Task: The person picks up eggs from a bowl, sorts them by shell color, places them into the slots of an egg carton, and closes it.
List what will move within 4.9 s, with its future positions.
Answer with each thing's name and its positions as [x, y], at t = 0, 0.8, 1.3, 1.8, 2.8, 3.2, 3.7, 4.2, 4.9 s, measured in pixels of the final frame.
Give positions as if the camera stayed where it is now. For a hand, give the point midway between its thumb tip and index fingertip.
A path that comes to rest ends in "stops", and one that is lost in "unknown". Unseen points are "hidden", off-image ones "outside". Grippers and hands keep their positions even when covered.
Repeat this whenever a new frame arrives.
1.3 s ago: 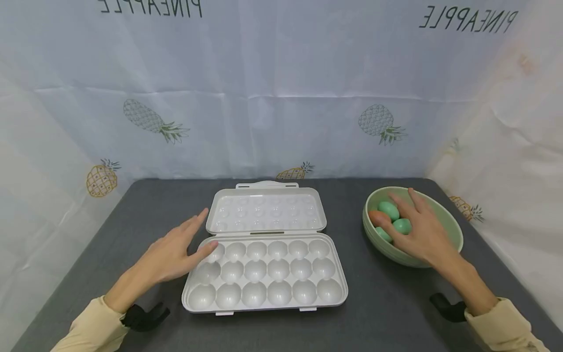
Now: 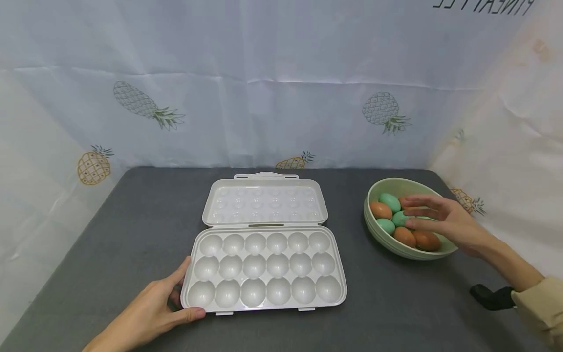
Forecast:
brown egg: [405, 237] [405, 237] [405, 237] [405, 237] [396, 234] [396, 229] [399, 210] [395, 201] [366, 201]
right hand: [410, 214] [404, 231] [400, 234] [403, 236] [397, 234] [399, 228] [404, 209] [399, 198] [365, 199]

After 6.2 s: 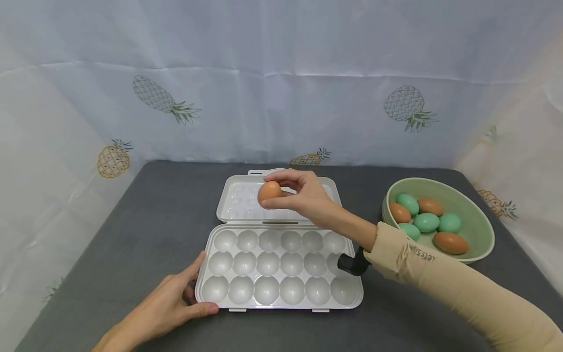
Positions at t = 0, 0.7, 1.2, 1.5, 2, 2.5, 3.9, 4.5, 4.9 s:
brown egg: [270, 194] [233, 219] [226, 237] [225, 239] stops
right hand: [263, 193] [223, 222] [215, 243] [216, 245] [214, 246] [212, 244] [257, 203] [359, 177] [420, 177]

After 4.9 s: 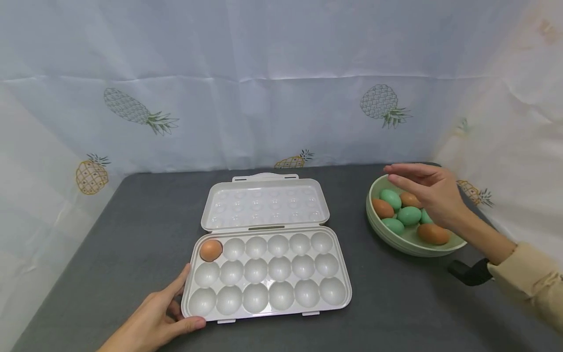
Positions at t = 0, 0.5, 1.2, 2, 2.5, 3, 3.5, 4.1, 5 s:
brown egg: [383, 208] [383, 208] [383, 208] [383, 208] [383, 207] [382, 206] [382, 201] [382, 178] [346, 180]
right hand: [394, 175] [426, 177] [393, 199] [382, 206] [380, 207] [380, 205] [382, 198] [385, 175] [346, 176]

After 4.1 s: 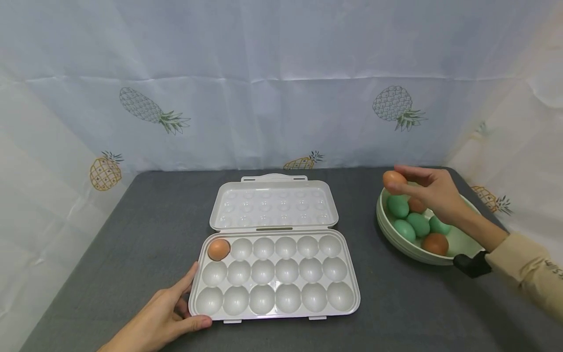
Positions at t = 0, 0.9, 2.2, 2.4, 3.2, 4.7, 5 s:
brown egg: [394, 181] [357, 183] [288, 223] [279, 228] [243, 247] stops
right hand: [397, 178] [357, 178] [282, 222] [272, 230] [234, 251] [234, 243] [247, 227]

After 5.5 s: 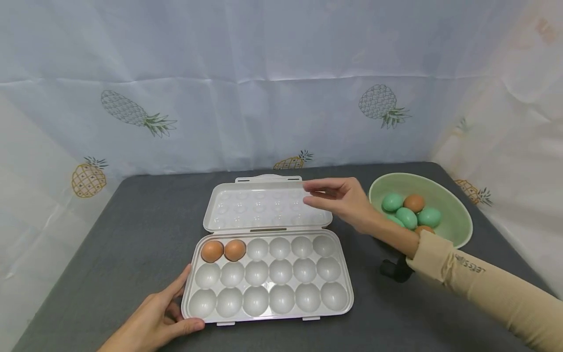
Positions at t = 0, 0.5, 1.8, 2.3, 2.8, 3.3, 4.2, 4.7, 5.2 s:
brown egg: [424, 232] [424, 232] [424, 232] [416, 234] [412, 233] [411, 226] [385, 185] [348, 187] [318, 199]
right hand: [308, 194] [387, 186] [426, 234] [414, 237] [408, 237] [410, 227] [385, 182] [345, 184] [315, 197]

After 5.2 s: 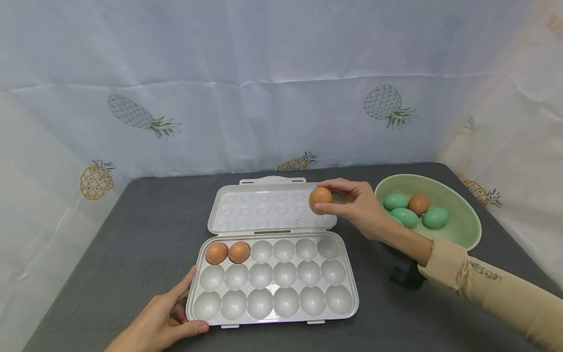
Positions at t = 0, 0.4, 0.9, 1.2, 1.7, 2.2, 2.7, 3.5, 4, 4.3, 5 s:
brown egg: [321, 200] [288, 218] [277, 239] [267, 247] [261, 250] stops
right hand: [318, 199] [285, 218] [271, 242] [261, 251] [255, 255] [254, 255] [254, 252] [306, 188] [359, 171] [393, 176] [422, 192]

